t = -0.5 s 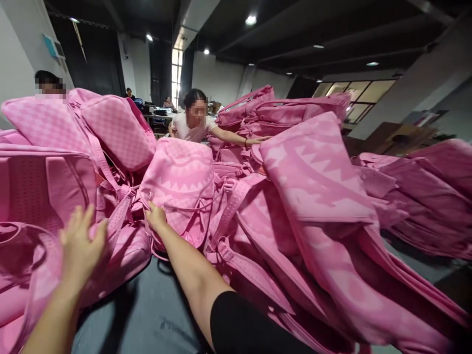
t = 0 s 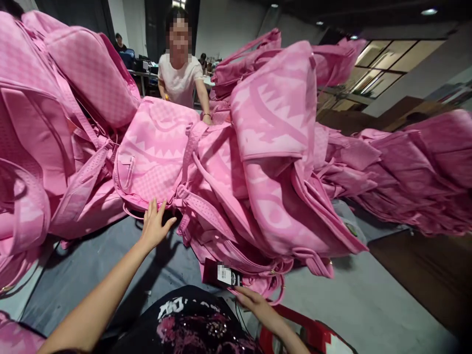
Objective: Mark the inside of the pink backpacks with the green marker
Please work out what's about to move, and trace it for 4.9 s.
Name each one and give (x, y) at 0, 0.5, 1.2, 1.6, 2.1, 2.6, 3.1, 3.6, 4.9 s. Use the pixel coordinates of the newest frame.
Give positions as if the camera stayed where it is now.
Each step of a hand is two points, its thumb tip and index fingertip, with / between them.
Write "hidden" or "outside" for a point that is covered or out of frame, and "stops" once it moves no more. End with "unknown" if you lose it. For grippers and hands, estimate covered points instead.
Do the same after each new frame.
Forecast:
black hang tag with white label: (227, 275) (234, 283) (234, 283) (234, 283) (234, 283) (234, 283) (234, 283) (234, 283) (224, 277)
left hand: (174, 216)/(166, 199) (179, 222)/(171, 217) (314, 280)/(312, 273) (292, 221)/(284, 219) (287, 219)/(282, 221) (284, 220)/(279, 221) (284, 218)/(280, 220) (334, 248)/(325, 241) (266, 287)/(267, 287)
right hand: (235, 290)/(225, 290) (305, 277)/(291, 280) (298, 227)/(294, 224) (290, 226)/(290, 227) (296, 228)/(291, 228) (302, 232)/(297, 234) (314, 228)/(307, 230) (357, 264)/(350, 260) (290, 284)/(287, 284)

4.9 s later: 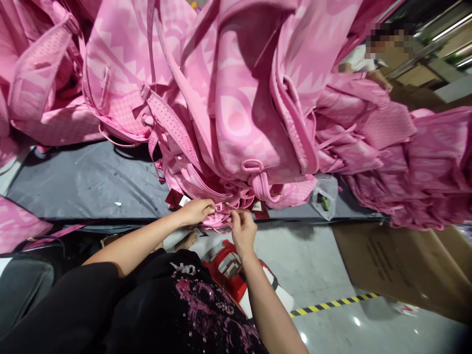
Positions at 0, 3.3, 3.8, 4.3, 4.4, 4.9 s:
right hand: (234, 211)/(234, 212) (211, 212)/(212, 212) (216, 215)/(218, 213) (216, 215)/(219, 214) (218, 215)/(220, 215) (219, 218)/(221, 218)

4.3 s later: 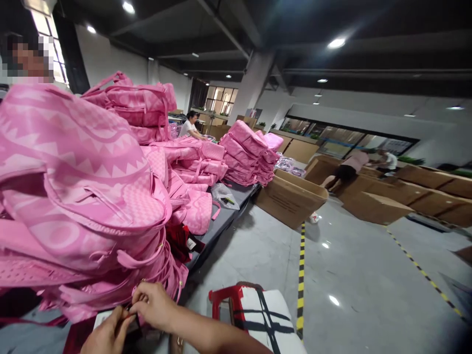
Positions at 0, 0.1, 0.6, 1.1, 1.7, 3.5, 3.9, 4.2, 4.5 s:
black hang tag with white label: hidden (97, 328) (90, 337) (96, 331) (120, 305) (114, 347) outside outside outside
right hand: (131, 311)/(132, 308) (131, 311)/(132, 308) (131, 314)/(138, 310) (135, 309)/(139, 306) (149, 293)/(152, 295) (166, 258)/(166, 260) unknown

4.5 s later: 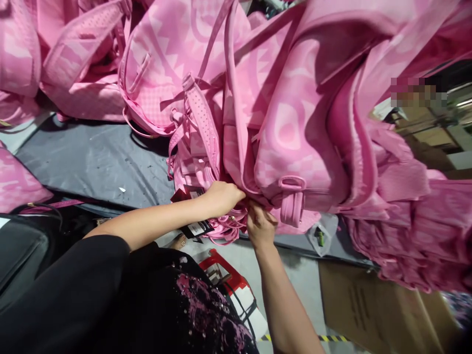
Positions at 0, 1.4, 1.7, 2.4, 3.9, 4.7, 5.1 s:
black hang tag with white label: (196, 229) (207, 236) (212, 238) (215, 239) (212, 239) (217, 240) (219, 240)
left hand: (235, 196)/(237, 200) (244, 217)/(248, 218) (242, 209)/(242, 209) (231, 208)/(237, 210) (235, 207)/(234, 208) (235, 207)/(232, 208) (231, 207)/(231, 211)
right hand: (250, 208)/(245, 202) (253, 217)/(248, 213) (252, 213)/(249, 213) (248, 214)/(243, 213) (247, 212)/(240, 212) (246, 212)/(240, 214) (247, 214)/(241, 216)

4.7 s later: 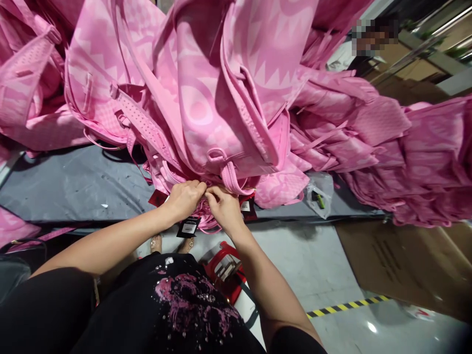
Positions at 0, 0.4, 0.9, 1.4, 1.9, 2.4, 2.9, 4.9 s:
left hand: (199, 192)/(199, 194) (195, 193)/(198, 197) (194, 196)/(200, 197) (201, 197)/(202, 198) (199, 197)/(202, 200) (201, 197)/(203, 199) (198, 194)/(203, 196) (267, 171)/(262, 167)
right hand: (208, 194)/(203, 197) (209, 195)/(204, 199) (209, 192)/(209, 191) (213, 193)/(215, 192) stops

